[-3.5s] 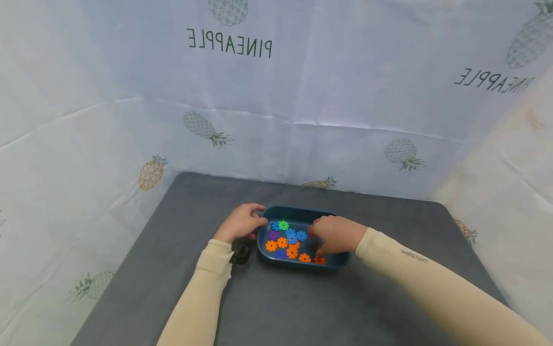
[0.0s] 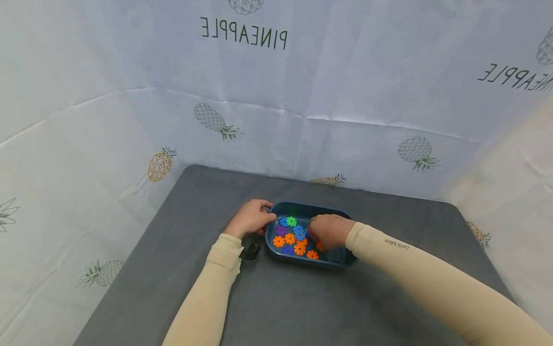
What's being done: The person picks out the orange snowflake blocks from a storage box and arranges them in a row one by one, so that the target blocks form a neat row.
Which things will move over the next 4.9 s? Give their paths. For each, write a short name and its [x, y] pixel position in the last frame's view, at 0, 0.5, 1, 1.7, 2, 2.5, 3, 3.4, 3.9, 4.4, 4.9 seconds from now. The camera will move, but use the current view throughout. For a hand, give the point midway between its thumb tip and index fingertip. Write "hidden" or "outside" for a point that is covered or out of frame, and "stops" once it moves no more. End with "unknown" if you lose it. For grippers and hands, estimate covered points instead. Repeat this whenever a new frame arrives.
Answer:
orange snowflake block: [320, 246] [322, 248] [319, 244] [331, 226] [342, 221] [362, 228] [355, 232] [352, 233] stops
left hand: [274, 214] [274, 213] [274, 213] [273, 210] [271, 209] [266, 207] stops
right hand: [319, 251] [320, 255] [319, 251] [331, 230] [341, 224] [361, 230] [354, 234] [351, 235] [351, 226] [312, 229] [302, 250]

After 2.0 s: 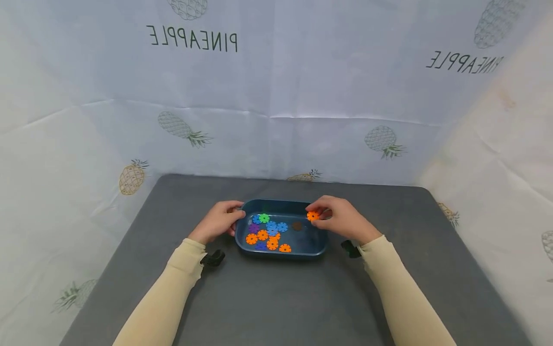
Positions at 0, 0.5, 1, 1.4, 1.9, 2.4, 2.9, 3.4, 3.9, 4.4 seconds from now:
orange snowflake block: [313, 216] [334, 221] [329, 225] stops
orange snowflake block: [285, 248] [285, 248] [285, 248] [285, 248] [285, 248] [285, 248] [285, 248] [268, 245] [270, 243] [272, 230]
right hand: [311, 219] [333, 223] [327, 228] [325, 229] [323, 220] [284, 227] [275, 248] [273, 248] [272, 246] [273, 238]

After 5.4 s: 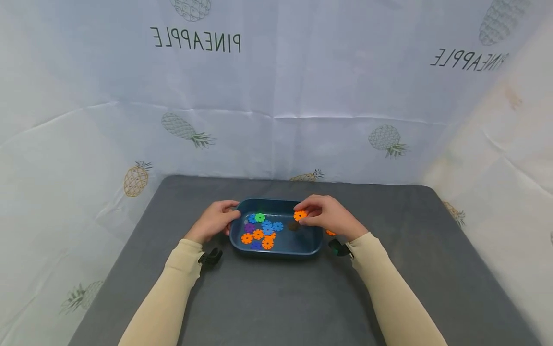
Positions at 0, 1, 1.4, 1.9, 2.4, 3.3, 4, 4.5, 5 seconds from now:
orange snowflake block: [300, 215] [344, 225] [344, 227] stops
right hand: [298, 219] [343, 226] [343, 229] [342, 230] [342, 230] [317, 210] [264, 238] [260, 247] [260, 246]

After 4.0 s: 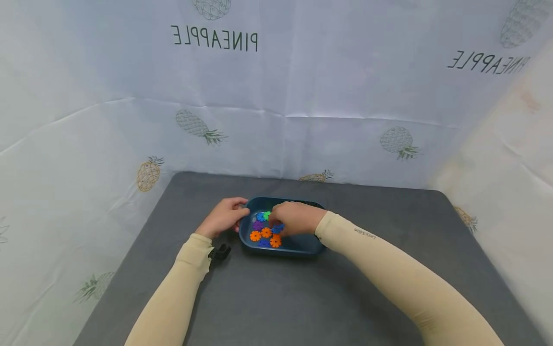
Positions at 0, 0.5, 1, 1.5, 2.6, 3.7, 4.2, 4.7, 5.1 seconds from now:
orange snowflake block: [276, 242] [275, 243] [276, 242] [278, 222] [332, 212] [364, 229] stops
right hand: [274, 236] [270, 246] [269, 245] [274, 230] [332, 214] [363, 231] [363, 231] [364, 229] [333, 214]

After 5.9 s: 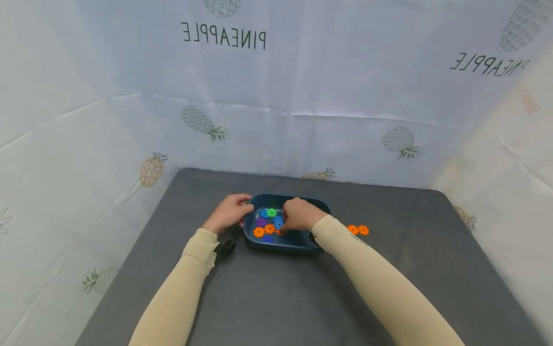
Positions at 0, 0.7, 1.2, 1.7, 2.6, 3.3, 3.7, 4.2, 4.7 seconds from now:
orange snowflake block: [281, 231] [284, 223] [287, 217] [291, 209] [347, 208] [376, 225] [376, 227] stops
right hand: [282, 232] [277, 232] [287, 223] [289, 215] [349, 210] [377, 227] [377, 229] [376, 229] [360, 213]

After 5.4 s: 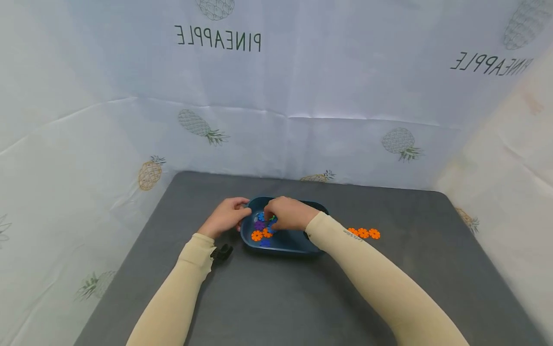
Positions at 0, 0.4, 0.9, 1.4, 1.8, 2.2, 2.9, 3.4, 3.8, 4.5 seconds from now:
orange snowflake block: [267, 233] [267, 233] [266, 232] [272, 215] [281, 210] [304, 208] [370, 219] [387, 229] stops
right hand: [268, 229] [264, 237] [262, 236] [269, 221] [276, 217] [302, 212] [369, 220] [386, 229] stops

